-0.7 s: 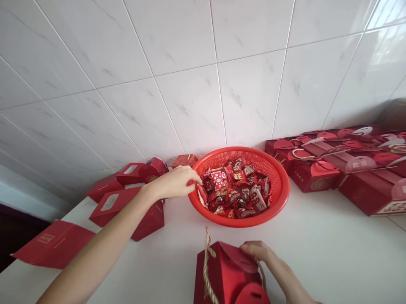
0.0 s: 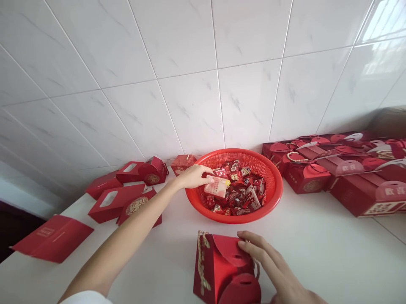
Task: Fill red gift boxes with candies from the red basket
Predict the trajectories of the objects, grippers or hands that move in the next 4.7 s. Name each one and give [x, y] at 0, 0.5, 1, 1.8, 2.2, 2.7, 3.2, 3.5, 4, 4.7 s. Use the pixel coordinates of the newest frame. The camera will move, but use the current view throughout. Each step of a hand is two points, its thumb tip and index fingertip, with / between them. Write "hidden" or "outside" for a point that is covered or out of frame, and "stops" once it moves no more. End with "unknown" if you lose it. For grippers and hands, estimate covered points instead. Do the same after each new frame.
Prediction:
red gift box with rope handles: [227, 270] [230, 256] [232, 265] [235, 282] [231, 277] [234, 264] [232, 260] stops
left hand: [212, 180]/[213, 177] [221, 240]/[221, 241] [216, 237]/[232, 232] [214, 270]/[221, 248] outside/[219, 241] [202, 282]/[218, 232] [218, 212]/[233, 194] [212, 195]/[227, 180] [218, 192]/[225, 186] [227, 173]/[234, 161]
right hand: outside/[241, 244] [242, 294]/[245, 233] [249, 290]/[232, 256] outside outside/[260, 249] [265, 260]/[260, 232] [236, 172]/[237, 176] [236, 174]/[235, 177] [236, 174]/[236, 178] [234, 178]/[236, 171]

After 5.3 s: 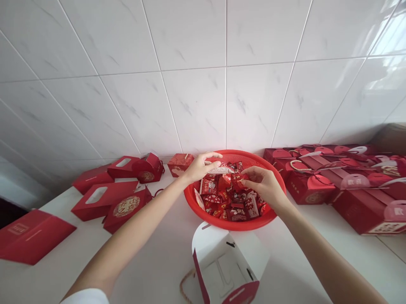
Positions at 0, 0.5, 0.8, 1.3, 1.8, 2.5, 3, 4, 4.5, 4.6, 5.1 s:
pale pink and yellow snack packet: [220, 170] [222, 164] [212, 166] stops
handful of red wrapped candies: [240, 182] [245, 182] [250, 180] [248, 179] [251, 180] [248, 177] stops
left hand: [223, 163]/[223, 159] [222, 160]/[226, 160] [215, 151]/[217, 155] [210, 206]/[223, 193] [219, 192]/[226, 185] [242, 173]/[241, 159] [219, 186]/[233, 177] [219, 203]/[226, 195] [222, 185]/[225, 181] [223, 183]/[227, 178] [234, 171]/[229, 178]
right hand: [240, 180]/[240, 176] [245, 171]/[245, 169] [250, 168]/[249, 164] [246, 171]/[251, 177] [248, 169]/[248, 174] [247, 171]/[250, 171] [251, 165]/[254, 168] [252, 165]/[254, 169] [253, 165]/[254, 169] [253, 165]/[255, 169] [253, 167]/[252, 164]

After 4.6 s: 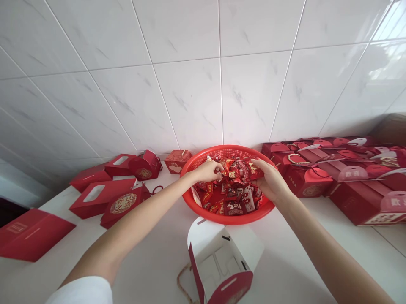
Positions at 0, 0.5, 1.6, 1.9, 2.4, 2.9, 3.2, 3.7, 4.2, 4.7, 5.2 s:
handful of red wrapped candies: [244, 171] [245, 170] [245, 170] [244, 169] [244, 169] [244, 169] [243, 170] [241, 170] [236, 172] [229, 178] [227, 190]
left hand: [220, 178]/[224, 173] [230, 166]/[226, 173] [228, 171]/[232, 174] unknown
right hand: [249, 160]/[251, 163] [249, 161]/[248, 158] [244, 164]/[245, 162] [244, 163]/[246, 162] [243, 164]/[245, 163] [244, 165]/[246, 164] [243, 164]/[246, 164] [243, 165]/[246, 164] [236, 168]/[238, 166] [231, 178]/[235, 168] [225, 193]/[228, 181]

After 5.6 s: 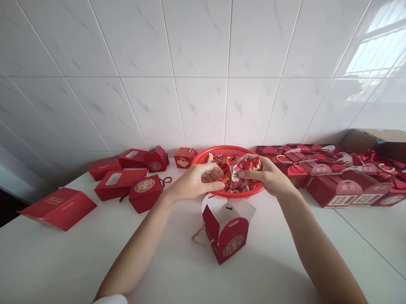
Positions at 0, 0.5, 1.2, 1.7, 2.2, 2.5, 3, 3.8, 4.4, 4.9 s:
red gift box with rope handles: [226, 231] [228, 233] [225, 234] [227, 234] [229, 244] [230, 246] [233, 242] [233, 240] [243, 242] [252, 239]
handful of red wrapped candies: [239, 172] [231, 199] [224, 226] [224, 230] [224, 230] hidden hidden hidden hidden hidden
left hand: [225, 186]/[223, 181] [207, 227]/[214, 212] [203, 236]/[210, 215] [205, 240]/[219, 215] [230, 235]/[234, 224] [230, 227]/[239, 218] [226, 226]/[235, 207] [229, 238]/[230, 232] [240, 221]/[242, 200] [235, 243]/[238, 233]
right hand: [238, 174]/[238, 167] [231, 203]/[224, 197] [215, 200]/[204, 201] [239, 201]/[239, 198] [233, 265]/[231, 226] [240, 266]/[232, 227] [245, 243]/[238, 219] [245, 224]/[249, 231] [268, 210]/[263, 206] [259, 210]/[254, 202]

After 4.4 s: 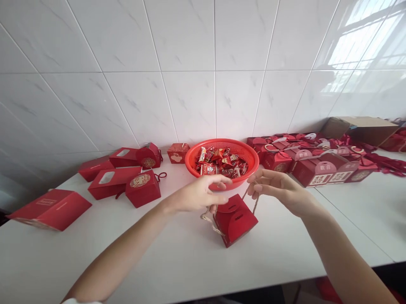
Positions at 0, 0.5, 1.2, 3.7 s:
red gift box with rope handles: [235, 220] [243, 217] [244, 217] hidden
left hand: [230, 200]/[233, 184] [227, 219]/[230, 212] [226, 205]/[222, 214] [155, 170]/[145, 171]
right hand: [253, 186]/[249, 186] [246, 189]/[242, 183] [250, 185]/[248, 179] [294, 154]/[294, 151]

